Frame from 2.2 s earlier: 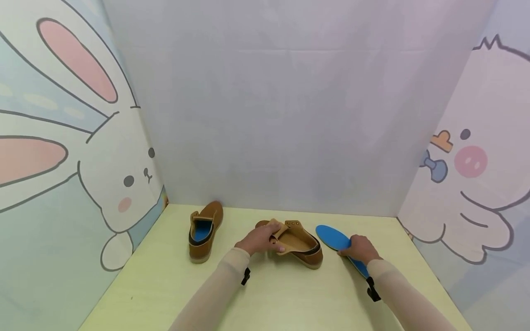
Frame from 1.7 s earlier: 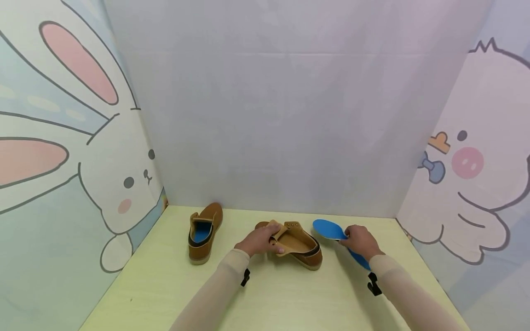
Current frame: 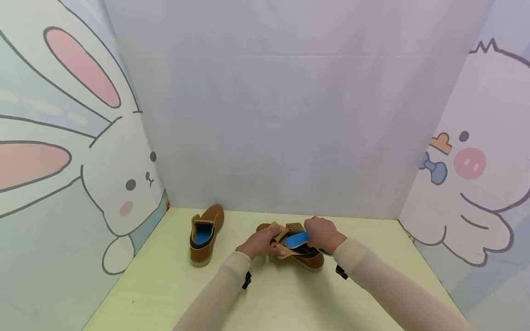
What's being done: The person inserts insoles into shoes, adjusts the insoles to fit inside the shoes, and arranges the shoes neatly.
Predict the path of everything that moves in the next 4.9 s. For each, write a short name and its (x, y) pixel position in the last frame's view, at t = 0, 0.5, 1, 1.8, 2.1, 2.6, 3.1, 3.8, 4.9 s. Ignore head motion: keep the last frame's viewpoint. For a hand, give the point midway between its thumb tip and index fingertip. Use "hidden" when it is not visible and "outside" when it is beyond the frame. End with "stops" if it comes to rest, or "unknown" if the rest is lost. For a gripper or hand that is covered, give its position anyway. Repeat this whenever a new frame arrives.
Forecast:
blue insole: (308, 242) (299, 242) (296, 241) (290, 241) (290, 241) (292, 241) (292, 241) (292, 241) (287, 242)
right hand: (312, 243) (304, 241) (300, 242) (290, 240) (288, 240) (287, 240) (285, 241) (286, 243) (292, 250)

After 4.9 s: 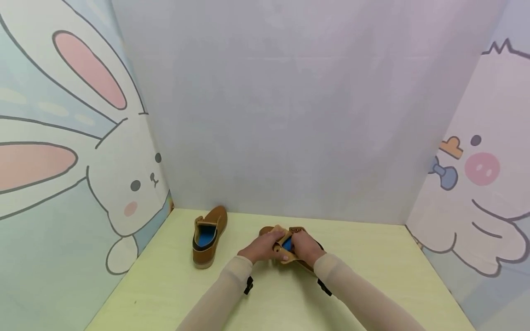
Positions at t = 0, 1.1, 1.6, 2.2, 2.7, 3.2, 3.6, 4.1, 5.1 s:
right hand: (295, 254) (304, 262) (308, 261) stops

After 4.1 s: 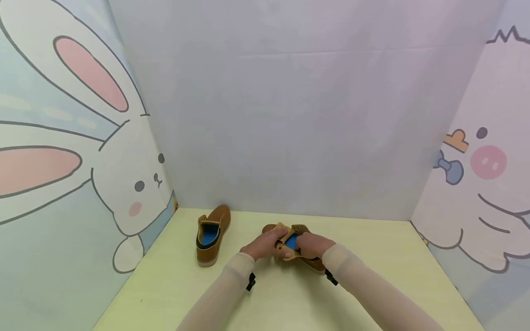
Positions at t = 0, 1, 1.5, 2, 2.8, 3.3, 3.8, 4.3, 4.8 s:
right hand: (302, 257) (312, 239) (313, 239) (313, 237) stops

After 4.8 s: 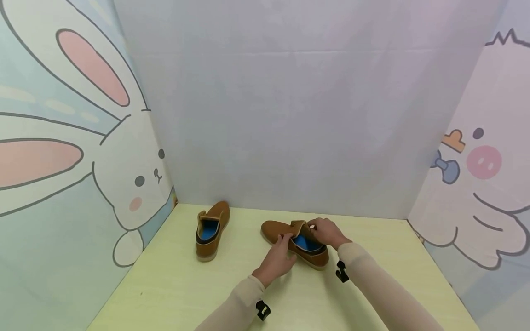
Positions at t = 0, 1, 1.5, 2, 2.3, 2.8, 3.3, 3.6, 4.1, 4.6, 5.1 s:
brown leather shoe: (296, 243) (296, 244) (289, 245) (276, 246) (276, 246) (276, 246) (276, 243) (276, 243) (255, 228) (240, 227) (240, 229)
left hand: (295, 248) (291, 246) (281, 240) (273, 232) (273, 234) (275, 243) (273, 244) (270, 242) (250, 228) (237, 228) (237, 231)
right hand: (310, 231) (309, 232) (299, 240) (286, 248) (285, 248) (289, 248) (305, 253) (311, 253) (316, 254) stops

